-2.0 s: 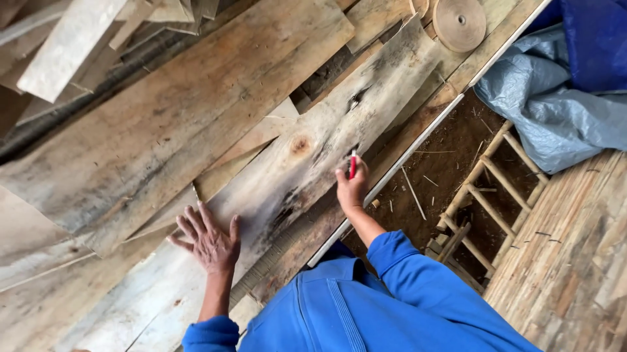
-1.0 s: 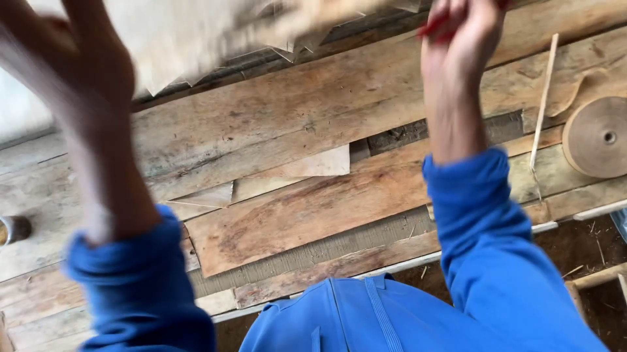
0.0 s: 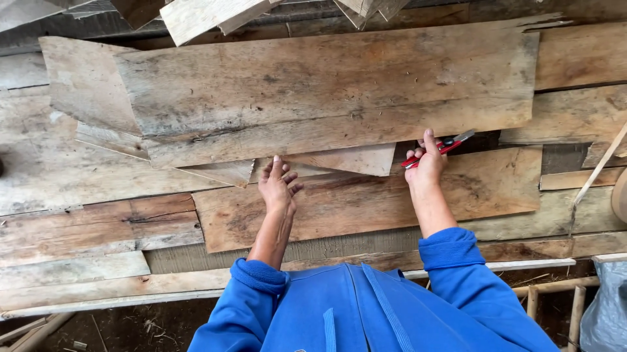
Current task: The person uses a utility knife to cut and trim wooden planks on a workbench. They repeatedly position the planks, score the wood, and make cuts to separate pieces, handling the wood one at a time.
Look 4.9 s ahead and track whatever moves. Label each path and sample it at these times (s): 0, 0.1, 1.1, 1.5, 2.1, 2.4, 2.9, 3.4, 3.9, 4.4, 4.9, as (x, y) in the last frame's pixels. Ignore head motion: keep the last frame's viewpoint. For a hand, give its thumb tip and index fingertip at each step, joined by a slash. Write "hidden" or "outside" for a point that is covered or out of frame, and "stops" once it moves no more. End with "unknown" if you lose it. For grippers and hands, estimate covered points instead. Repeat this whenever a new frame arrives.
red utility knife: (441, 149) (445, 147) outside outside outside (511, 265) (492, 196) (475, 111) (538, 110) (622, 234) (531, 167)
wide veneer sheet with split end: (333, 93) (336, 91) (488, 224) (506, 234) (559, 266) (405, 256) (358, 250) stops
smooth pinkish-tan veneer sheet: (86, 80) (86, 80) (86, 80) (86, 80) (86, 80) (86, 80) (86, 80) (240, 108) (239, 97) (189, 131) (319, 126)
long curled orange-brown veneer strip: (583, 55) (583, 55) (583, 55) (583, 55) (583, 55) (583, 55) (583, 55) (453, 67) (532, 63) (556, 202) (571, 218)
left hand: (277, 156)/(277, 161) (274, 155)/(273, 160) (445, 340)/(454, 305) (359, 200)/(360, 198) (303, 215)/(322, 196) (181, 306)/(203, 271) (222, 234)/(226, 233) (295, 152)/(295, 162) (290, 146)/(286, 160) (292, 176)/(292, 186) (382, 172)/(375, 185)
right hand: (428, 131)/(430, 136) (429, 129)/(431, 136) outside unknown

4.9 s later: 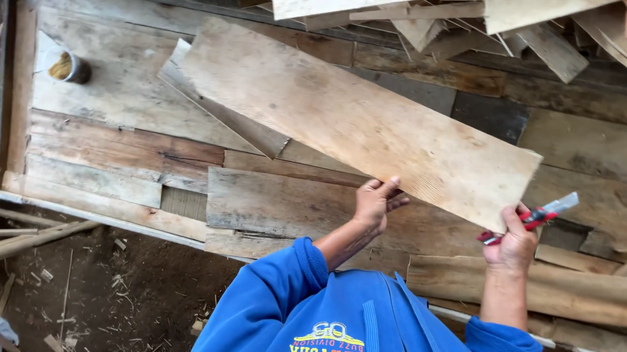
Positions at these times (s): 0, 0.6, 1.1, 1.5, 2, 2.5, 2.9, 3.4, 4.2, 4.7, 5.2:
red utility knife: (531, 218) (507, 242) (498, 235) (513, 210) (527, 203) (516, 195) (502, 195) (498, 184) (441, 180) (436, 180) (444, 181)
smooth pinkish-tan veneer sheet: (358, 122) (453, 152) (430, 168) (448, 144) (467, 142) (451, 135) (421, 135) (414, 129) (336, 114) (345, 117) (373, 118)
short pale veneer piece with knot: (223, 110) (223, 110) (223, 110) (223, 110) (225, 98) (203, 108) (204, 125) stops
left hand: (398, 179)/(388, 189) (399, 157)/(389, 167) (334, 180)/(328, 179) (239, 152)/(236, 162) (259, 151)/(262, 161) (216, 175)/(207, 178) (277, 121)/(276, 127) (285, 118)/(283, 118) (248, 104)/(249, 105) (244, 102)/(245, 107) (257, 108)/(244, 113)
right hand: (507, 208)/(519, 207) (558, 245)/(524, 233) (500, 217)/(499, 223) (518, 193)/(516, 201) (525, 186)/(529, 185) (520, 175)/(513, 185) (505, 176)/(502, 183) (496, 167)/(498, 168) (437, 163)/(439, 163) (432, 164)/(432, 165) (439, 164)/(439, 167)

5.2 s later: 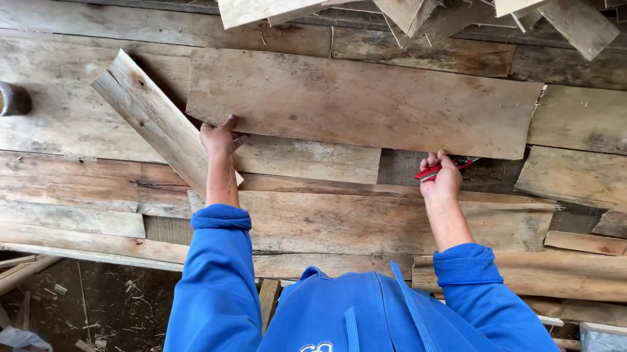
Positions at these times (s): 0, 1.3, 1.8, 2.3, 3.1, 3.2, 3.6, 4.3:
red utility knife: (446, 168) (444, 171) (441, 169) (455, 171) (502, 160) (507, 171) (505, 169) (581, 180)
smooth pinkish-tan veneer sheet: (362, 103) (353, 101) (342, 103) (360, 98) (373, 104) (372, 107) (360, 111) (376, 116)
left hand: (231, 113)/(218, 119) (325, 75)/(311, 47) (330, 74)/(317, 44) (359, 104)/(349, 61) (377, 116)/(371, 76) (376, 116)/(370, 77) (377, 118)/(374, 86) (491, 163)/(483, 127)
right hand: (440, 150)/(440, 154) (437, 154)/(438, 157) (435, 153)/(436, 155) (449, 157)/(450, 159) (483, 159)/(499, 157) (495, 161)/(509, 161) (495, 160)/(511, 160) (559, 182)/(575, 177)

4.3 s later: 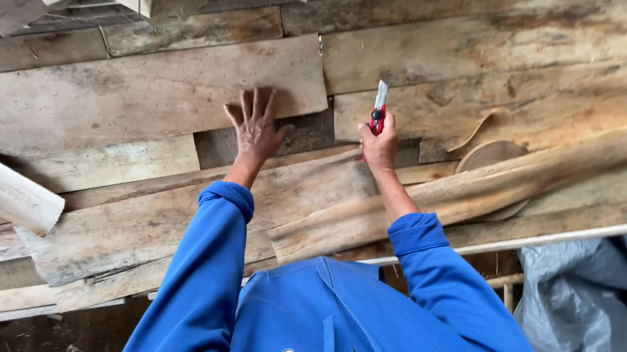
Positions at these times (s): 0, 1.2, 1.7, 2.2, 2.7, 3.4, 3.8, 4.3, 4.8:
red utility knife: (377, 115) (382, 105) (377, 104) (380, 103) stops
smooth pinkish-tan veneer sheet: (137, 98) (168, 87) (171, 89) (163, 88) (174, 89) (158, 87) (189, 89) (188, 86) (157, 96)
left hand: (292, 119)/(274, 87) (295, 118)/(299, 95) (308, 115)/(303, 90) (304, 118)/(311, 99) (308, 117)/(315, 102) (305, 129)/(290, 78) (246, 87)/(209, 54) (219, 102)/(194, 81) (222, 263)/(205, 253)
right hand: (361, 123)/(372, 114) (368, 110)/(379, 100) (371, 109)/(376, 101) (371, 109)/(378, 100) (371, 108)/(378, 99) (367, 109)/(375, 99) (369, 109)/(380, 101) stops

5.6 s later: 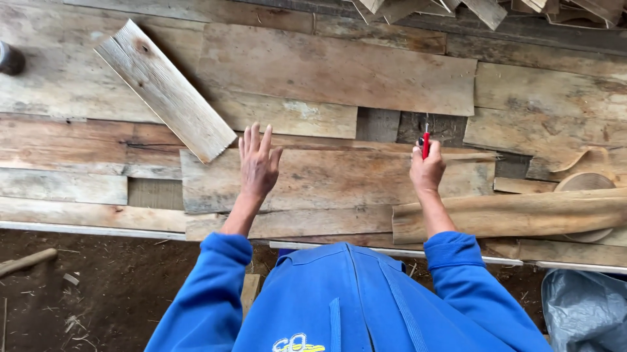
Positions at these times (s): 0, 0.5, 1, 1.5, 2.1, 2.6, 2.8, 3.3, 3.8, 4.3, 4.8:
red utility knife: (425, 143) (391, 101) (391, 105) (392, 106) (390, 100) (389, 99) (387, 100) (392, 88) (396, 70) (394, 82) (392, 99)
smooth pinkish-tan veneer sheet: (338, 70) (337, 69) (341, 83) (342, 84) (341, 81) (345, 76) (346, 76) (345, 66) (337, 59) (338, 69) (339, 72)
left hand: (282, 149)/(270, 127) (290, 61)/(282, 29) (294, 56)/(288, 29) (294, 56)/(289, 27) (298, 63)/(292, 37) (299, 93)/(297, 52) (291, 106)/(298, 59) (291, 80)/(300, 55) (290, 60)/(288, 54) (277, 59)/(288, 40) (259, 59)/(276, 40)
right hand: (417, 146)/(422, 142) (388, 106)/(394, 95) (381, 109)/(390, 98) (382, 110)/(390, 100) (379, 109)/(393, 91) (379, 108)/(393, 89) (378, 109)/(392, 90) (383, 100)/(394, 95) (393, 85)/(400, 87) (390, 94)/(400, 95) (385, 107)/(395, 94)

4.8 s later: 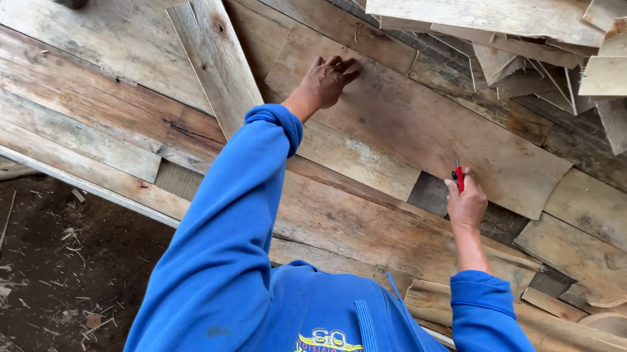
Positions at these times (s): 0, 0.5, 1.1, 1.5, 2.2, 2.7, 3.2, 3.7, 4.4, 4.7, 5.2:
red utility knife: (458, 176) (466, 201) (469, 199) (541, 264) outside (523, 302) (491, 247) (470, 214) (459, 199) stops
smooth pinkish-tan veneer sheet: (413, 122) (410, 125) (408, 125) (495, 158) (538, 287) (487, 226) (470, 187) (447, 151) (441, 143) (445, 142) (446, 145)
large pale notched veneer sheet: (132, 44) (132, 44) (239, 35) (261, 70) (268, 71) (260, 73) (272, 77) (260, 79) (257, 80) (258, 73) (257, 70)
left hand: (335, 84)/(362, 69) (336, 97)/(359, 75) (339, 185)/(355, 162) (346, 179)/(358, 170) (355, 180)/(358, 180) (357, 184)/(359, 183) (358, 186)/(361, 183) (359, 183)/(360, 182) (358, 184)/(359, 183) (360, 182)/(361, 182) (363, 185)/(360, 181)
right hand: (447, 181)/(465, 172) (457, 184)/(467, 196) (463, 178)/(466, 188) (537, 243)/(540, 254) outside (510, 285)/(521, 295) (480, 226)/(489, 235) (465, 199)/(465, 202) (452, 186)/(454, 188) stops

